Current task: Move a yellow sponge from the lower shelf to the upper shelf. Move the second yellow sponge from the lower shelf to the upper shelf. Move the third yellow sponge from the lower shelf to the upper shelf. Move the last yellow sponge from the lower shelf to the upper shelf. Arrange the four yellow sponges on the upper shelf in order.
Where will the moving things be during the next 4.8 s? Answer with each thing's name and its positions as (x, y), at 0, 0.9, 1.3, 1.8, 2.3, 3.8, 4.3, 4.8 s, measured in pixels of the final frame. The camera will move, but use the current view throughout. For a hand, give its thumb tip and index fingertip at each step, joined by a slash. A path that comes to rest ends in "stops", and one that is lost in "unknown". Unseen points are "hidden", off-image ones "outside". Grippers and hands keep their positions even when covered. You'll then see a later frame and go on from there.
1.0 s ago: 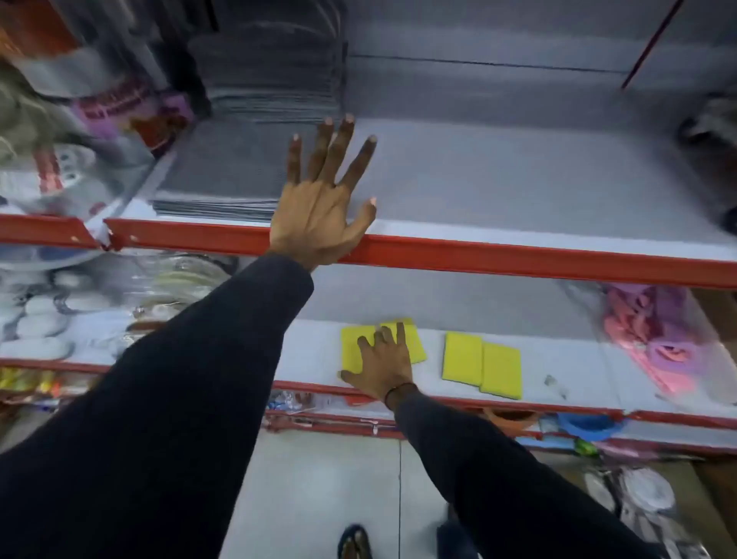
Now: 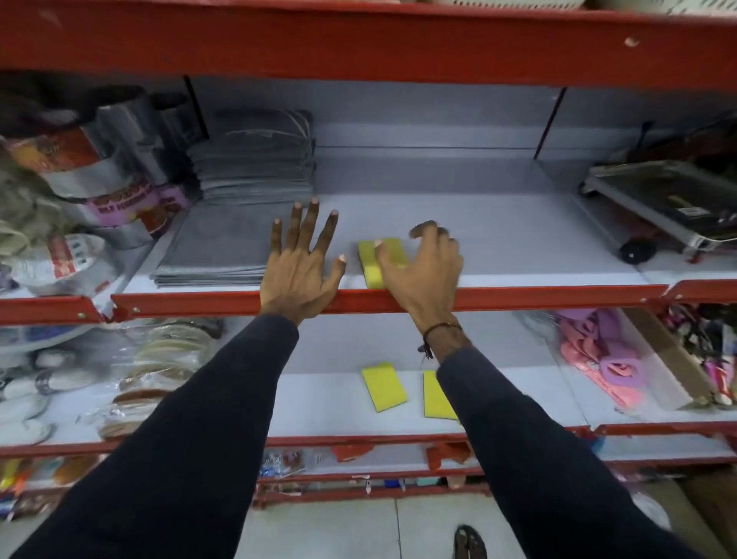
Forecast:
yellow sponge: (380, 260) (385, 264) (385, 264) (385, 264) (385, 264) (385, 264) (385, 264) (395, 266)
yellow sponge: (385, 386) (390, 326) (438, 262) stops
yellow sponge: (438, 395) (438, 395) (438, 395) (428, 385) (416, 360) (496, 266) stops
yellow sponge: (480, 398) (480, 398) (480, 398) (480, 398) (480, 398) (573, 244) (564, 270) (545, 267)
left hand: (342, 255)/(328, 207) (343, 257)/(327, 209) (343, 256)/(326, 207) (342, 258)/(328, 210) (342, 259)/(329, 211) (345, 264)/(335, 221) (344, 266)/(342, 228) (403, 324)/(402, 263)
right hand: (384, 241)/(414, 239) (391, 346)/(406, 319) (445, 252)/(466, 251) (399, 405)/(423, 394) (416, 381)/(422, 353) (554, 249)/(584, 237) (497, 257)/(502, 236) (432, 298)/(440, 255)

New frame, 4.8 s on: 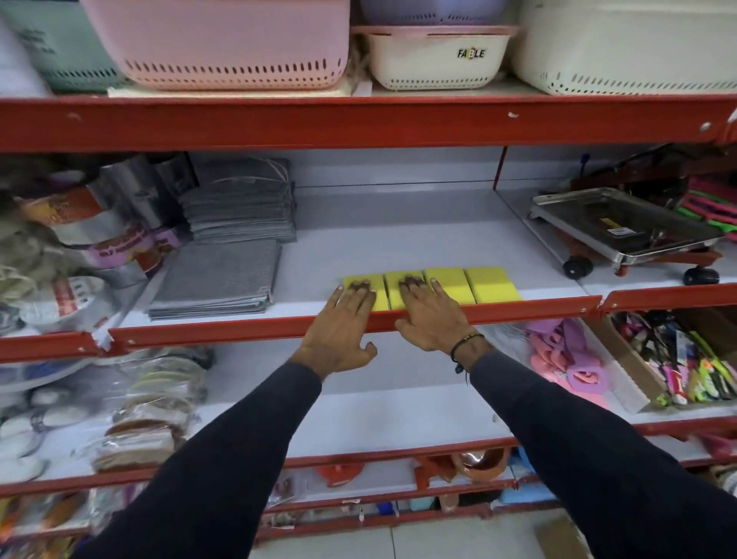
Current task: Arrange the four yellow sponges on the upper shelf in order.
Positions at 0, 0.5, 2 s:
left hand: (373, 341)/(370, 287) (378, 341)/(369, 288) (388, 343)/(370, 292)
right hand: (397, 317)/(404, 278) (388, 325)/(398, 285) (453, 316)/(467, 275)

